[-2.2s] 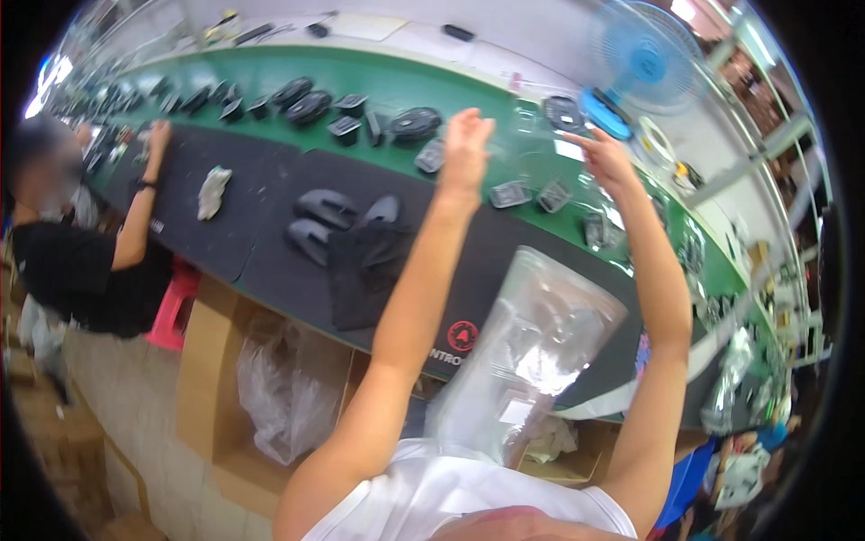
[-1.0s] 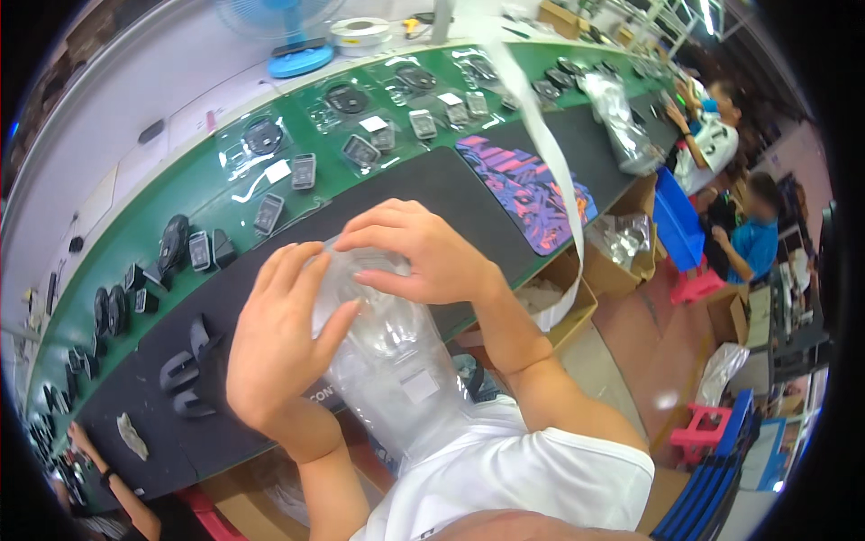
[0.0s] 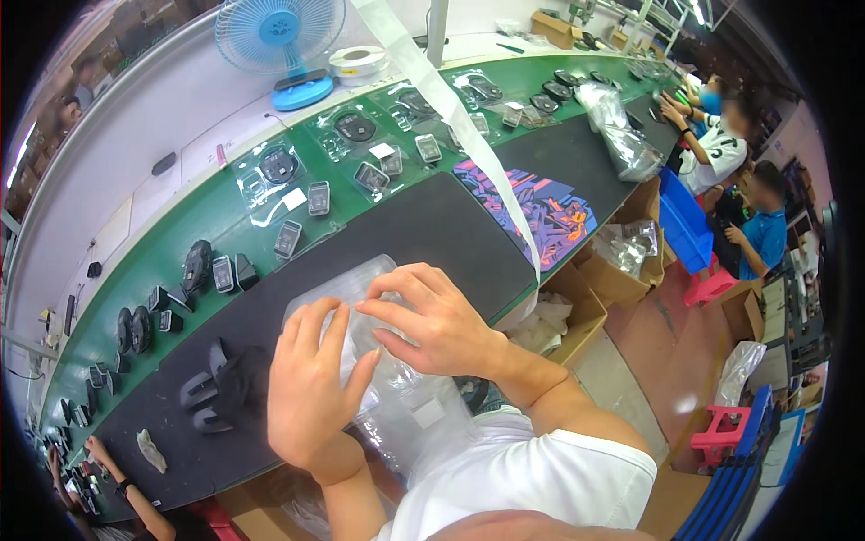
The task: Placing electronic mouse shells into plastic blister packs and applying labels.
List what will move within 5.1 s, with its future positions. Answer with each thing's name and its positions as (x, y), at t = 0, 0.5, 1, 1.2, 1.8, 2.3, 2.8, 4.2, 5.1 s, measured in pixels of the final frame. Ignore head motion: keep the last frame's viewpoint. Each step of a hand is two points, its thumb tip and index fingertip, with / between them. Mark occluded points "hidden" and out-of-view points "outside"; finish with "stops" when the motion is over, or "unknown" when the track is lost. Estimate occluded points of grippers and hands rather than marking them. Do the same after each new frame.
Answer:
black mouse shell: (197, 265) (197, 265) (197, 265) (197, 265) (197, 265) (192, 260) (180, 186) (198, 235) (234, 199)
clear plastic blister pack: (392, 372) (367, 392) (311, 354) (247, 312) (201, 328) (206, 343) (222, 303) (222, 264) (234, 237)
left hand: (367, 355)/(346, 312) (362, 381)/(332, 352) (232, 334)/(242, 273) (181, 294)/(192, 256) (184, 325)/(175, 292) (176, 334)/(162, 305) (182, 318)/(175, 290) (168, 319)/(178, 279) (219, 286)/(206, 268)
right hand: (385, 329)/(366, 306) (383, 344)/(376, 328) (322, 238)/(311, 190) (259, 222)/(246, 189) (169, 227)/(169, 203) (202, 277)/(205, 231) (187, 199)/(188, 154) (229, 227)/(225, 227) (239, 248)/(233, 227)

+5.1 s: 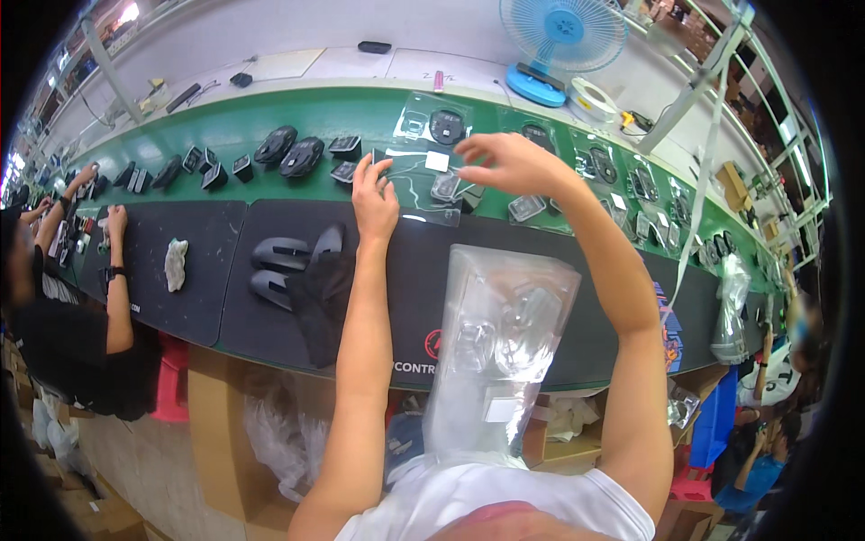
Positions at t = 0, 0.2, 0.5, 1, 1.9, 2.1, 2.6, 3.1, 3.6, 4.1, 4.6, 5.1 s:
clear plastic blister pack: hidden hidden hidden hidden hidden hidden hidden (508, 378) (501, 377) (486, 412) (514, 356) (371, 189)
left hand: (388, 182)/(390, 159) (396, 183)/(401, 170) (419, 190)/(409, 173) (416, 204)/(412, 173) (405, 283)/(418, 259) (484, 373)/(457, 315) (455, 351)/(431, 304) (457, 342)/(440, 262) (441, 353)/(423, 287) (435, 417)/(422, 361) (438, 302)/(461, 266) (294, 150)/(327, 130)
right hand: (467, 172)/(463, 150) (497, 293)/(488, 236) (523, 313)/(537, 264) (497, 310)/(525, 266) (521, 285)/(531, 242) (521, 289)/(529, 245) (488, 275)/(506, 232) (488, 330)/(515, 279) (497, 337)/(515, 303) (510, 356)/(528, 341) (563, 358)/(560, 249) (522, 95)/(472, 99)

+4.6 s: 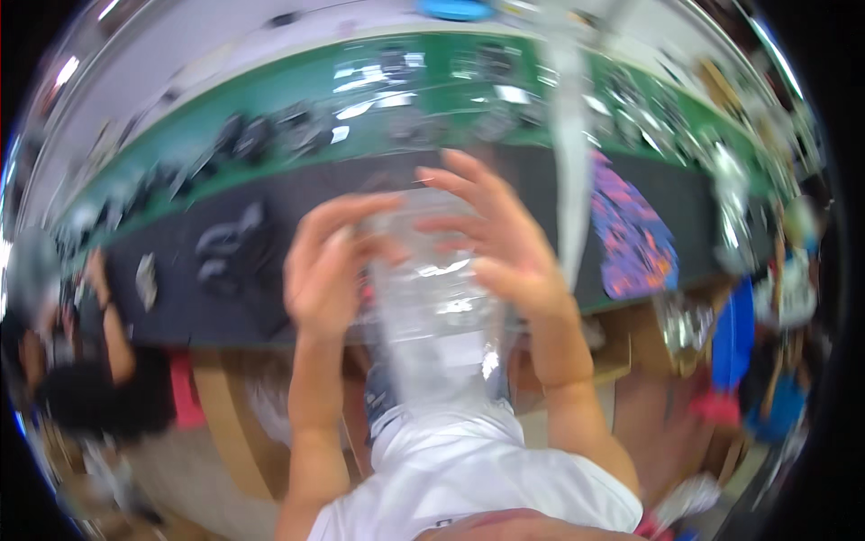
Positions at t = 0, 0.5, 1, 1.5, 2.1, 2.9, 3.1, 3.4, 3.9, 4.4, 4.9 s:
black mouse shell: (254, 138) hidden hidden hidden (269, 139) (319, 49) (321, 72) (326, 80) stops
clear plastic blister pack: (432, 277) (270, 156) (245, 195) (264, 195) (280, 200) (309, 91) (309, 107) (310, 125) stops
clear plastic blister pack: hidden hidden hidden hidden hidden hidden hidden hidden hidden (421, 321) (414, 343)
left hand: (336, 236)/(361, 196) (215, 138)/(240, 110) (220, 183)/(228, 152) (240, 169)/(248, 141) (256, 153)/(269, 125) (223, 162)/(252, 127) (227, 159)/(250, 128) (255, 151)/(268, 141) (287, 150)/(286, 143) (379, 261)/(386, 214) (383, 328)/(366, 277)
right hand: (471, 270)/(462, 154) (378, 16)/(351, 38) (273, 141)/(265, 105) (292, 135)/(271, 115) (306, 146)/(259, 111) (360, 50)/(355, 47) (355, 70)/(354, 70) (344, 82)/(361, 78) (418, 204)/(419, 153) (429, 275)/(425, 226) (413, 315)/(427, 294)

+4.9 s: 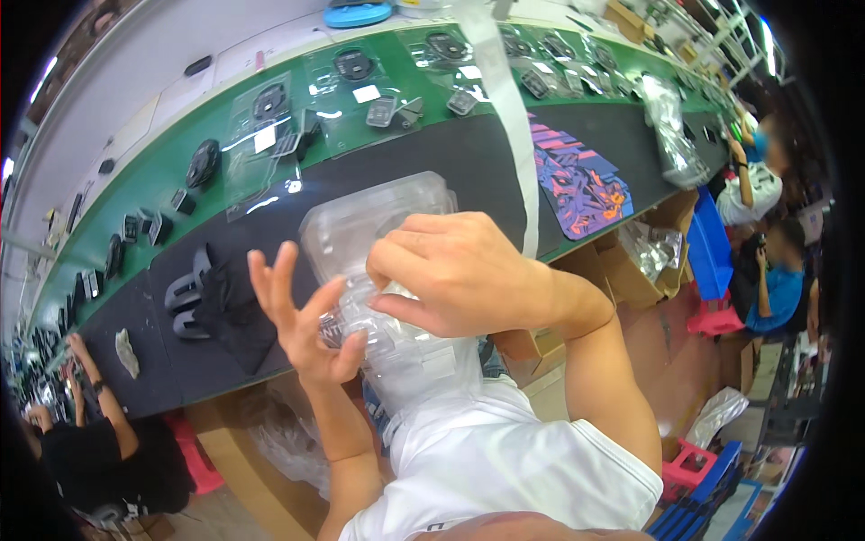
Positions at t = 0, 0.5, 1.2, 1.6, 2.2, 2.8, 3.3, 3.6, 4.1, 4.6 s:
black mouse shell: (203, 164) (203, 164) (215, 163) (171, 152) (194, 172) (234, 118) (231, 125) (238, 123) stops
clear plastic blister pack: (399, 331) (242, 227) (219, 208) (230, 214) (231, 213) (236, 158) (216, 169) (228, 164) stops
left hand: (363, 319)/(335, 274) (179, 264)/(147, 205) (176, 244)/(151, 236) (183, 235)/(156, 222) (181, 235)/(157, 216) (168, 231)/(162, 222) (168, 229)/(166, 223) (182, 226)/(176, 212) (322, 274)/(298, 231) (303, 244)/(297, 217)
right hand: (389, 298)/(397, 272) (158, 89)/(169, 66) (217, 183)/(208, 155) (176, 178)/(146, 152) (193, 164)/(201, 121) (238, 124)/(234, 129) (217, 129)/(226, 113) (368, 217)/(346, 166) (398, 256)/(367, 227) (367, 217)/(350, 189)

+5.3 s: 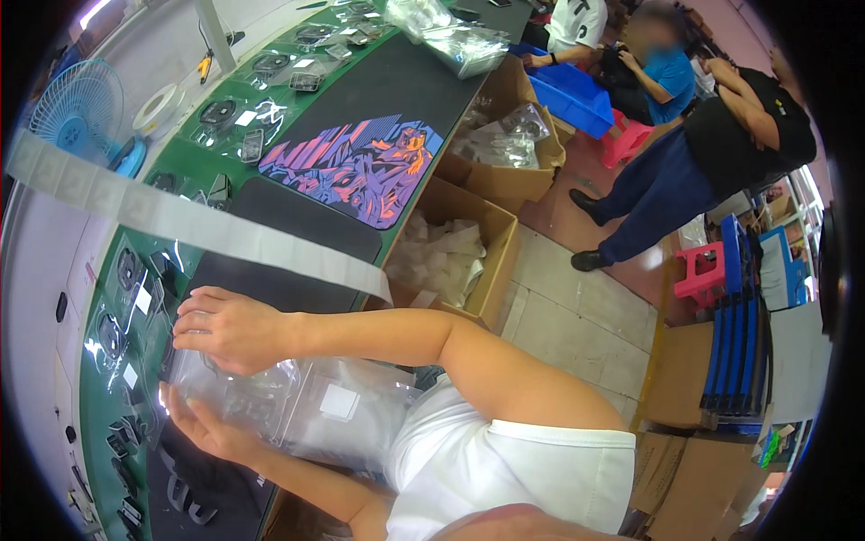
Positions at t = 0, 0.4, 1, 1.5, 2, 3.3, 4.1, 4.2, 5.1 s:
clear plastic blister pack: (284, 399) (285, 400) (277, 406) (282, 410) (286, 420) (251, 463) (150, 429) (148, 428) (144, 411)
left hand: (191, 400)/(173, 384) (187, 406)/(170, 388) (181, 411)/(165, 393) (188, 407)/(172, 391) (190, 439)/(183, 402) (204, 462)/(193, 432) (119, 436)/(110, 415) (125, 442)/(116, 423) (119, 419)/(115, 405)
right hand: (212, 353)/(182, 344) (211, 359)/(180, 348) (207, 366)/(178, 355) (210, 366)/(180, 355) (221, 372)/(199, 368) (183, 409)/(148, 380) (187, 400)/(182, 395) (186, 407)/(179, 403) (137, 475)/(108, 446)

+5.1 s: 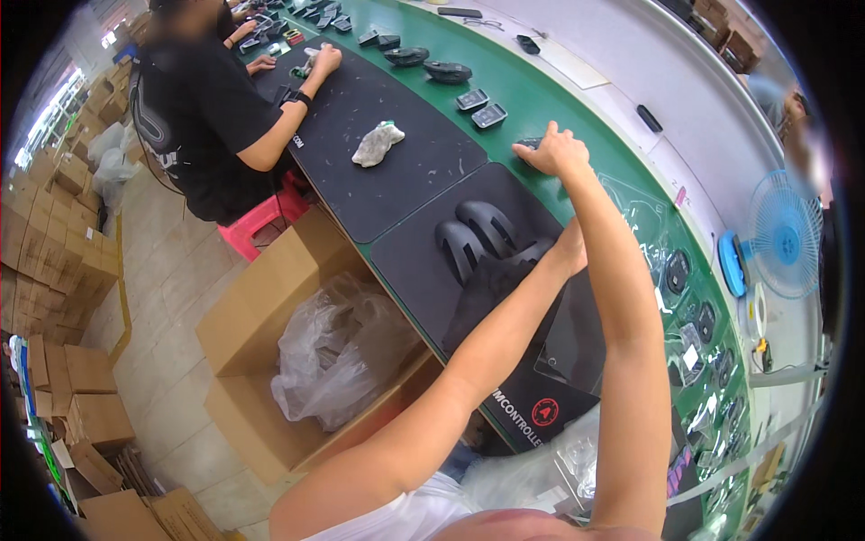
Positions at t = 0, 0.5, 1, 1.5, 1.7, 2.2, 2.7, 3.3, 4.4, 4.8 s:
black mouse shell: (531, 145) (531, 150) (547, 153) (643, 224) (653, 219) (644, 232) (681, 206) (648, 209) stops
clear plastic blister pack: (615, 277) (625, 270) (603, 294) (605, 287) (611, 293) (621, 283) (654, 246) (624, 221) (625, 231) (625, 231)
left hand: (602, 203)/(616, 210) (601, 210)/(612, 218) (601, 204)/(615, 213) (602, 209)/(619, 211) (607, 208)/(624, 212) (604, 200)/(622, 201) (586, 183)/(619, 192) (593, 206)/(588, 189) (599, 221)/(603, 223) (593, 223)/(599, 225)
right hand: (517, 150)/(553, 127) (510, 141)/(547, 141) (544, 155)/(543, 137) (633, 230)/(645, 203) (628, 236)/(642, 209) (670, 244)/(684, 224) (684, 235)/(680, 229) (658, 222)/(651, 221) (635, 427)/(666, 414) (625, 421)/(655, 409)

